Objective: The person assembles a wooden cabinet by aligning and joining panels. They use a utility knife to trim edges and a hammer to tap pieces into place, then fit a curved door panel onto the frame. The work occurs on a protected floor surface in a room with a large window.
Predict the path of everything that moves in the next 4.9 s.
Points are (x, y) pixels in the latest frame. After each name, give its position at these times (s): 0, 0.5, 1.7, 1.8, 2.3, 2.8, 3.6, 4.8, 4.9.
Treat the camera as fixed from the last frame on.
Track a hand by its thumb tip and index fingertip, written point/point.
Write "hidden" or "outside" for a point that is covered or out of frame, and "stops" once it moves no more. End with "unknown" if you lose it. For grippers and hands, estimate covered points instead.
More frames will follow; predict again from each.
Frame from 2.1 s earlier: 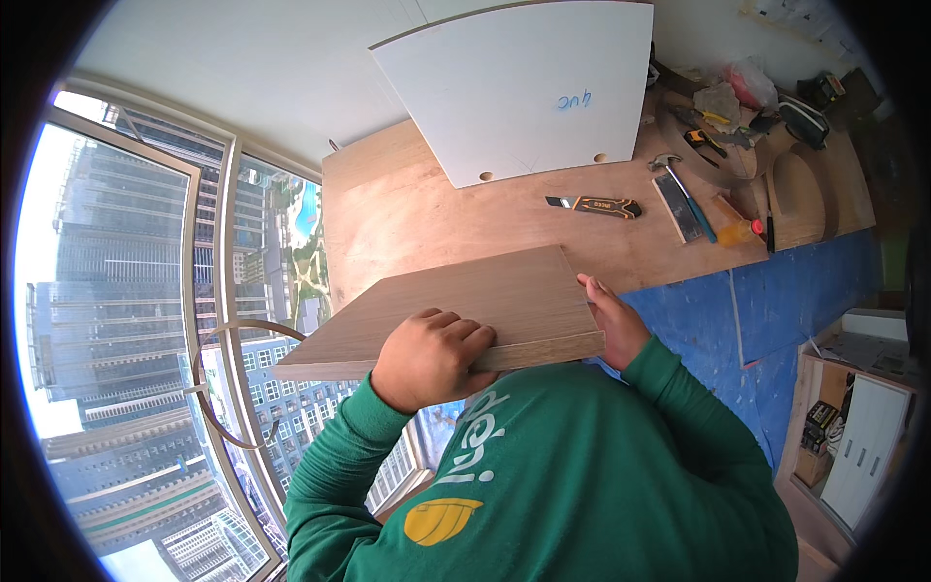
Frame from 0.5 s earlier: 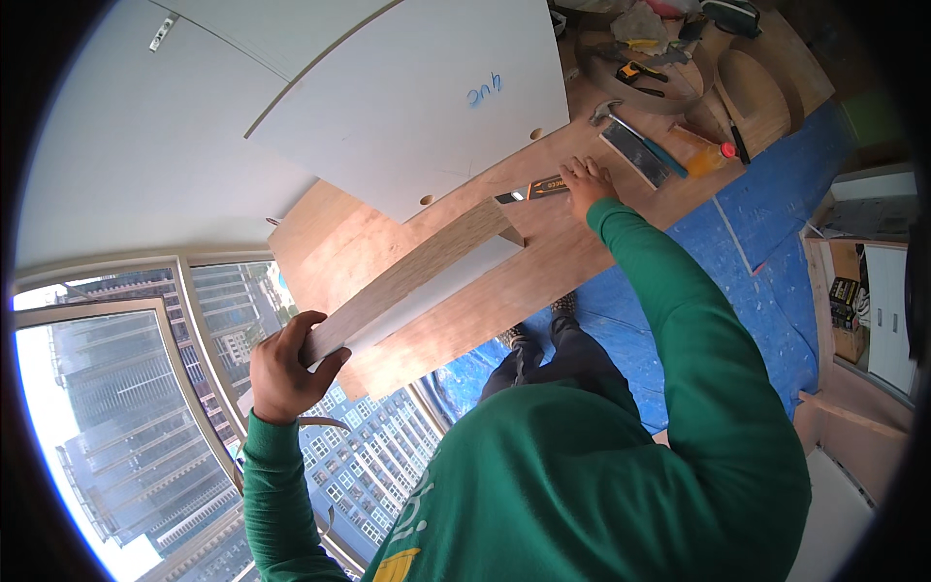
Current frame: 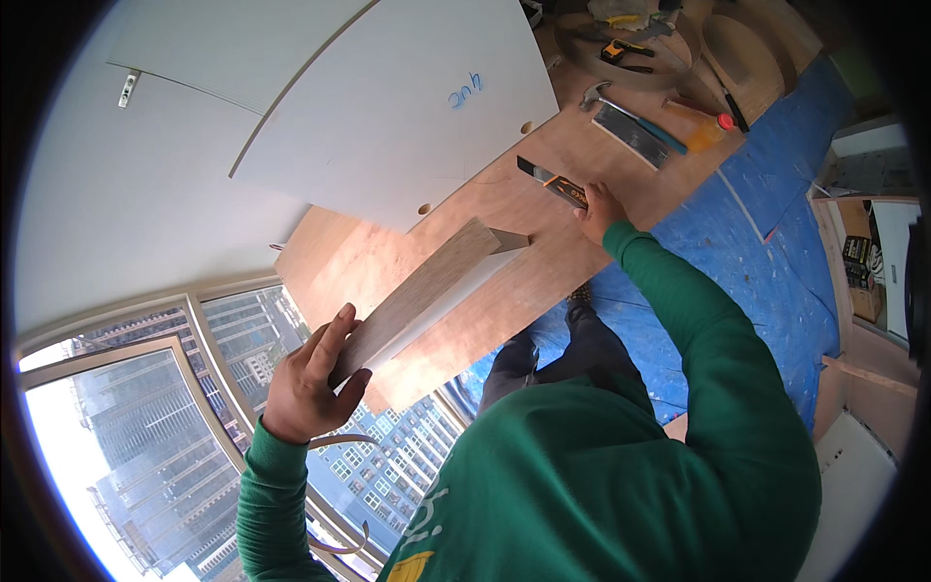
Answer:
white cabinet door panel with wood-grain face and edges: (425, 301) (407, 333) (504, 275) (501, 274) (485, 266) (490, 266) (482, 269) hidden hidden
black and orange utility knife: (560, 186) (626, 328) (564, 269) (564, 267) (564, 268) (564, 267) (570, 273) stops
left hand: (360, 371)/(350, 299) (364, 358)/(382, 278) (444, 310)/(443, 177) (446, 306)/(435, 172) (406, 306)/(430, 170) (408, 308)/(465, 178) (410, 318)/(427, 182) unknown
right hand: (578, 208)/(585, 198) (608, 337)/(612, 341) (560, 290)/(564, 274) (560, 288)/(564, 272) (558, 291)/(562, 273) stops

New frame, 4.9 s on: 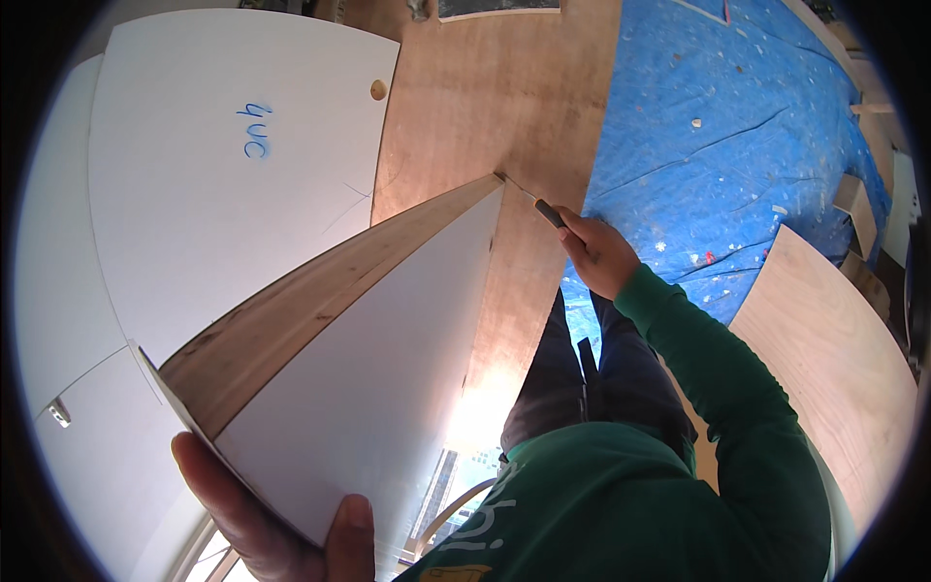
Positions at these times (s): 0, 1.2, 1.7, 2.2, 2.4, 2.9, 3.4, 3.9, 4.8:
white cabinet door panel with wood-grain face and edges: hidden hidden hidden (373, 357) (370, 352) (360, 353) (363, 356) (332, 400) (397, 477)
black and orange utility knife: (548, 212) (564, 218) (537, 202) (550, 214) (555, 218) (524, 98) (540, 99) (540, 99) hidden
right hand: (566, 236)/(557, 211) (582, 244)/(575, 219) (558, 227)/(552, 202) (567, 239)/(560, 211) (573, 245)/(567, 218) (547, 126)/(548, 95) (515, 190)/(503, 174) (555, 215)/(552, 209) (417, 286)/(366, 146)

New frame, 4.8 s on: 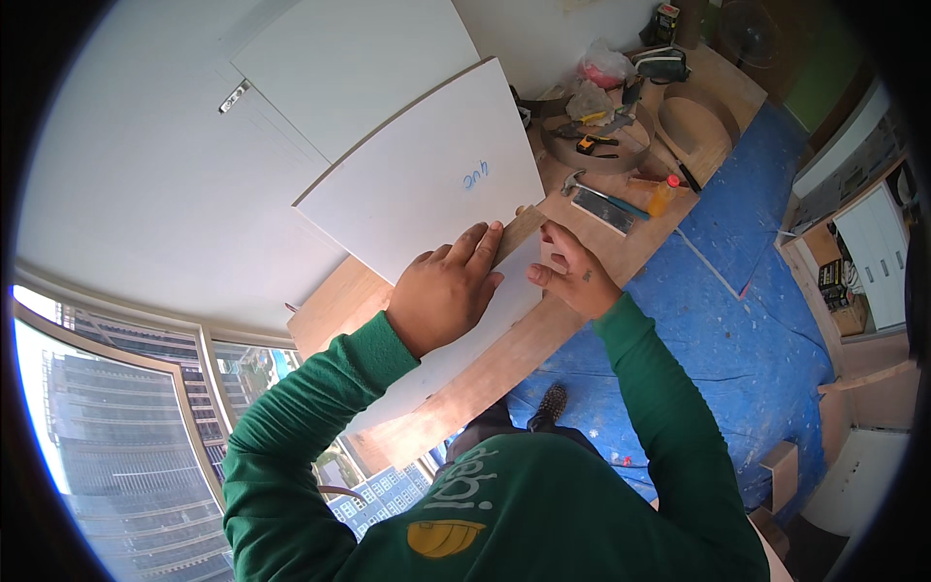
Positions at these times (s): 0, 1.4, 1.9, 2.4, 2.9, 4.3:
white cabinet door panel with wood-grain face and edges: (451, 342) (410, 293) (437, 286) (445, 286) (435, 288) (478, 317)
left hand: (497, 281)/(491, 218) (299, 368)/(317, 355) (302, 371)/(321, 354) (310, 376)/(328, 359) (304, 381)/(324, 366) (404, 395)/(407, 403)
right hand: (533, 274)/(544, 230) (584, 235)/(582, 194) (655, 246)/(652, 197) (663, 248)/(659, 202) (650, 248)/(645, 197) (566, 203)/(557, 202)

